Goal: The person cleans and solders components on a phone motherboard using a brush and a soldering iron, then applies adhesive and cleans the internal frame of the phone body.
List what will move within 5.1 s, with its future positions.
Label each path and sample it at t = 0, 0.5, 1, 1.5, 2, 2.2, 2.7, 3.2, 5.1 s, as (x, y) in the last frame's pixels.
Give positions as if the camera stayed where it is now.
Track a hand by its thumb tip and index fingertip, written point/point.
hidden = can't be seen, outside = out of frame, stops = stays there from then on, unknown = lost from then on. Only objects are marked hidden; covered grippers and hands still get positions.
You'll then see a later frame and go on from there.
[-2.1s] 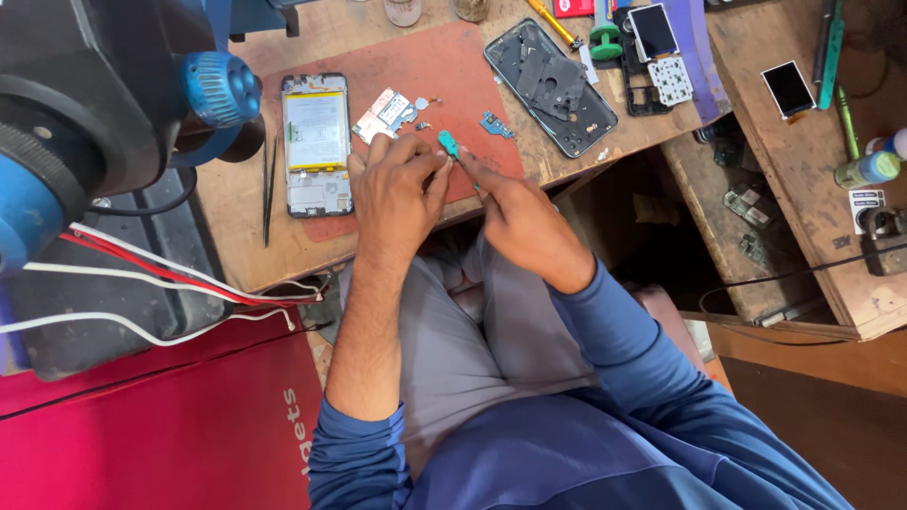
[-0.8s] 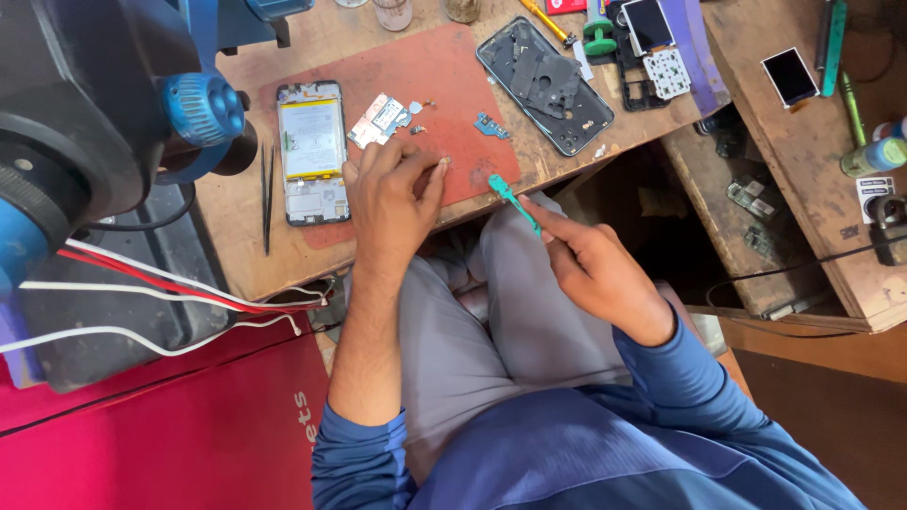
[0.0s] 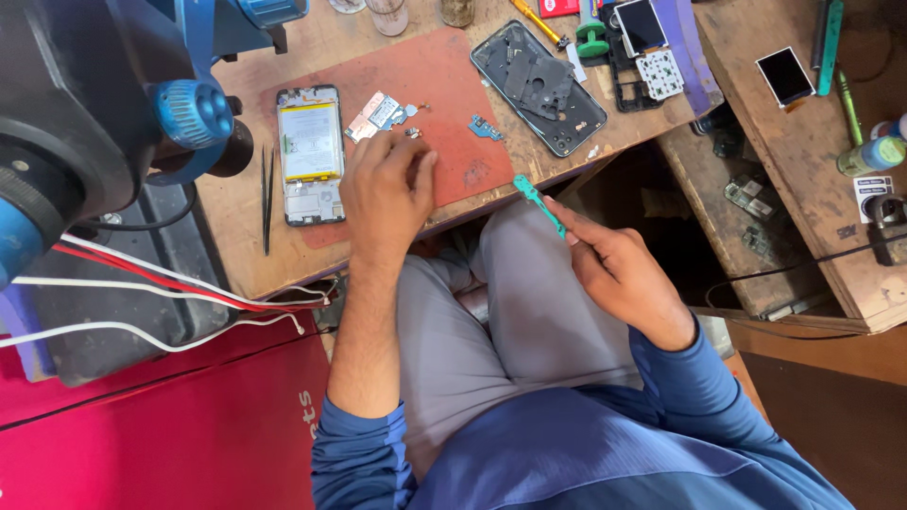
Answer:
green toothbrush: (551, 217) (577, 217) (677, 183) (664, 187) (664, 188) (662, 188) (637, 188) (517, 116) (509, 69)
left hand: (427, 155)/(419, 151) (445, 130)/(446, 112) (581, 123)/(575, 111) (561, 125)/(571, 109) (573, 118)/(576, 118) (573, 120)/(583, 111) (541, 128)/(554, 107) (443, 146)/(445, 135) (418, 171)/(413, 164)
right hand: (578, 249)/(550, 196) (601, 251)/(577, 196) (683, 214)/(677, 162) (672, 217)/(662, 167) (672, 217)/(662, 167) (670, 216)/(658, 167) (647, 216)/(631, 167) (529, 159)/(506, 115) unknown

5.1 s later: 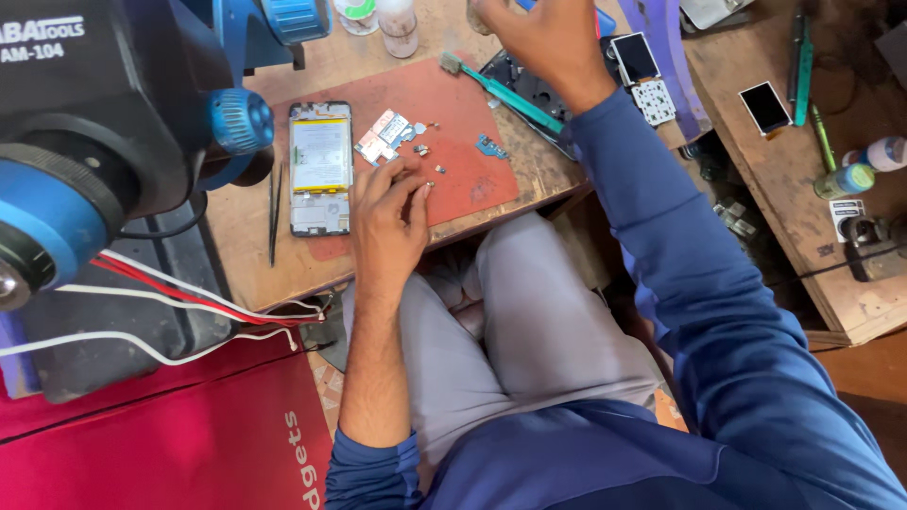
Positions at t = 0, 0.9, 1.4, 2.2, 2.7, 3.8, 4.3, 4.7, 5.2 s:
green toothbrush: (513, 99) (513, 99) (513, 99) (513, 99) (513, 99) (518, 58) (483, 217) (480, 226) (482, 231)
grimy needle-tip bottle: hidden (544, 217) (519, 221) (520, 220) (501, 100) (441, 74) stops

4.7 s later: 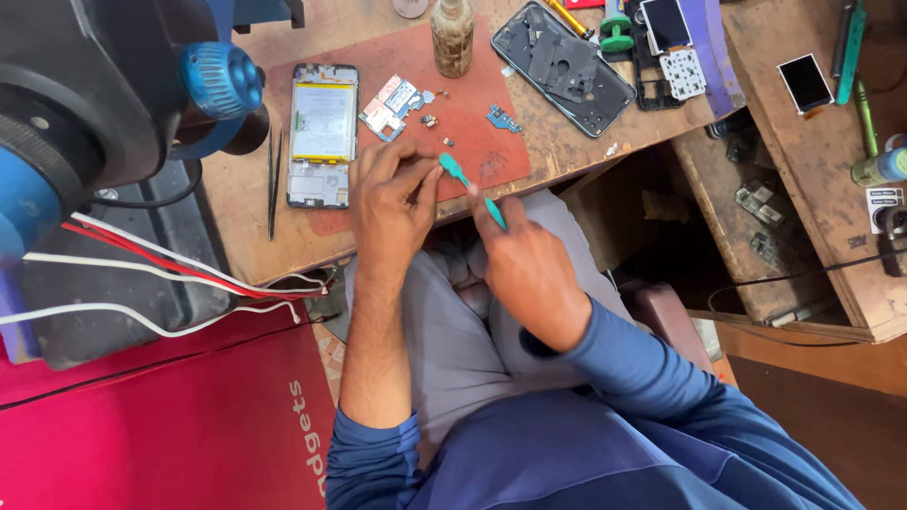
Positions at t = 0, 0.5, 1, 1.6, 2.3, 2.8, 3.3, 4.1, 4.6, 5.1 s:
green toothbrush: (488, 204) (490, 210) (482, 194) (546, 200) (527, 99) stops
grimy needle-tip bottle: (452, 37) (452, 37) (452, 37) (452, 37) (452, 37) (459, 30) (540, 187) (540, 193) (491, 32) (450, 32)
tiny pale metal component: (441, 167) (441, 165) (439, 164) (421, 140) hidden hidden (421, 139) stops
left hand: (439, 171)/(436, 162) (439, 172)/(433, 162) (438, 172)/(431, 162) (415, 149)/(417, 131) (454, 143)/(441, 145) (443, 150)/(434, 153) (445, 156)/(441, 155) stops
right hand: (500, 250)/(473, 186) (499, 248)/(473, 183) (495, 243)/(473, 179) (569, 240)/(541, 190) (516, 143)/(507, 93) (456, 90)/(438, 32) (530, 203)/(547, 154) (532, 207)/(543, 163) (488, 70)/(520, 9) (512, 58)/(522, 22)

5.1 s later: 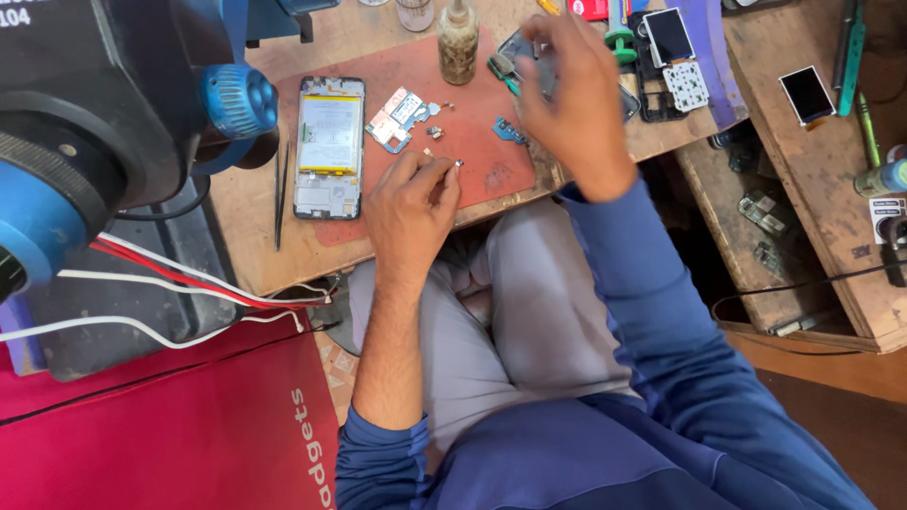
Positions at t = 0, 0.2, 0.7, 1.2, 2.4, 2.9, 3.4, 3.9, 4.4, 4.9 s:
green toothbrush: (514, 86) (537, 110) (532, 96) (481, 177) (498, 187) (529, 127) (536, 105) (555, 130) stops
opened phone body with battery: (329, 147) (329, 147) (329, 147) (329, 147) (329, 147) (329, 147) (331, 140) (346, 156) (487, 283) (498, 311)
left hand: (454, 170)/(449, 165) (454, 170)/(449, 164) (452, 171)/(449, 164) (455, 174)/(450, 170) (447, 167)/(441, 167) (354, 145)/(313, 122) (363, 136)/(289, 106) (381, 158)/(303, 118) (488, 293)/(459, 225) (506, 328)/(444, 249)
right hand: (517, 71)/(527, 37) (539, 121)/(549, 108) (546, 130)/(544, 101) (514, 217)/(486, 172) (525, 220)/(501, 182) (535, 162)/(517, 129) (546, 162)/(551, 116) (561, 204)/(577, 154) (520, 325)/(515, 256) (544, 331)/(530, 265)

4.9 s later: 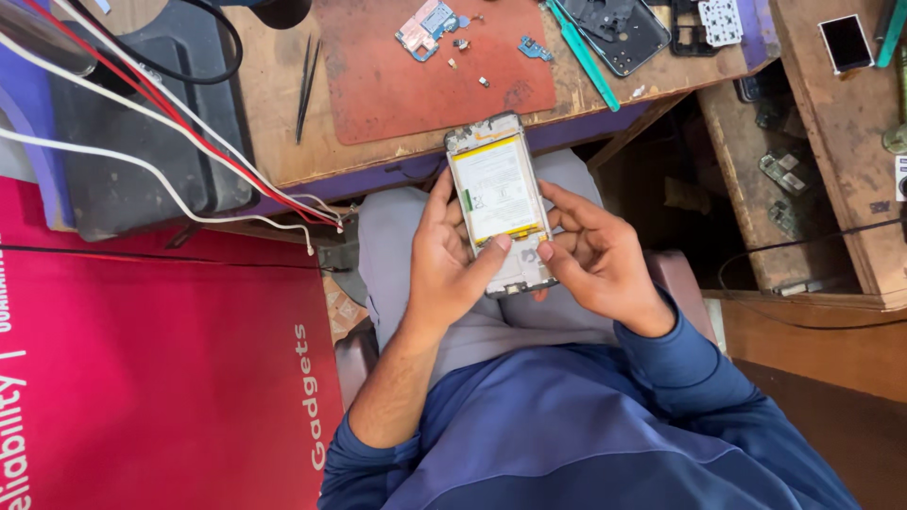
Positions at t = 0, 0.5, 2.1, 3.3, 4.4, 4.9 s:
grimy needle-tip bottle: hidden hidden outside (586, 242) outside hidden
opened phone body with battery: (500, 205) (510, 213) (466, 210) (467, 197) (434, 198) (422, 191)
left hand: (507, 238)/(456, 157) (484, 218)/(479, 183) (454, 208)/(489, 186) (469, 222)/(452, 189) (429, 202)/(435, 170) (418, 191)/(428, 165)
right hand: (543, 248)/(539, 183) (555, 232)/(537, 181) outside (571, 259)/(580, 204) outside unknown

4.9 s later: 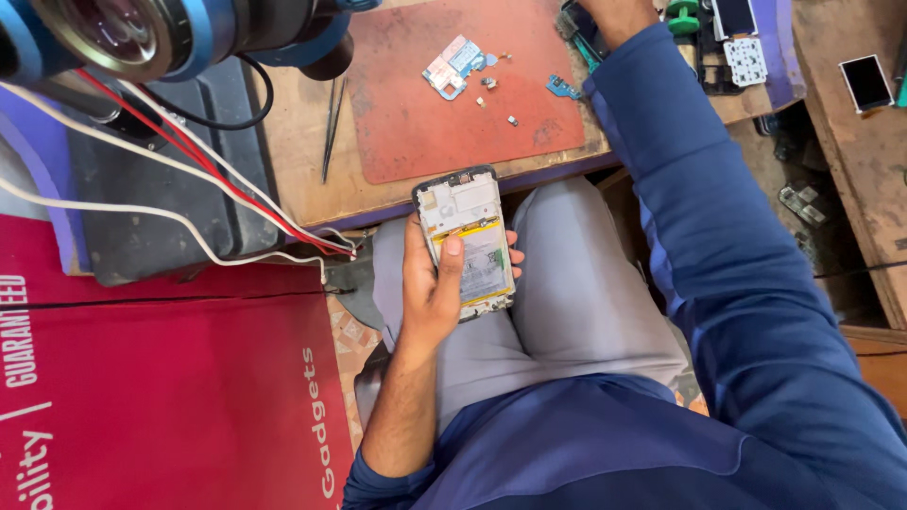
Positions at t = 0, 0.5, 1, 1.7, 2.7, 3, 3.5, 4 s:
green toothbrush: (587, 55) (587, 55) (636, 64) (550, 251) (571, 254) (543, 253) (527, 257) (551, 254)
opened phone body with battery: (466, 245) (471, 249) (493, 252) (494, 257) (475, 252) (491, 256) (476, 250) (471, 250)
left hand: (453, 236)/(458, 206) (457, 241)/(463, 205) (480, 242)/(484, 209) (451, 252)/(475, 211) (416, 253)/(460, 205) (429, 262)/(465, 203) (405, 261)/(449, 200) (408, 260)/(454, 203)

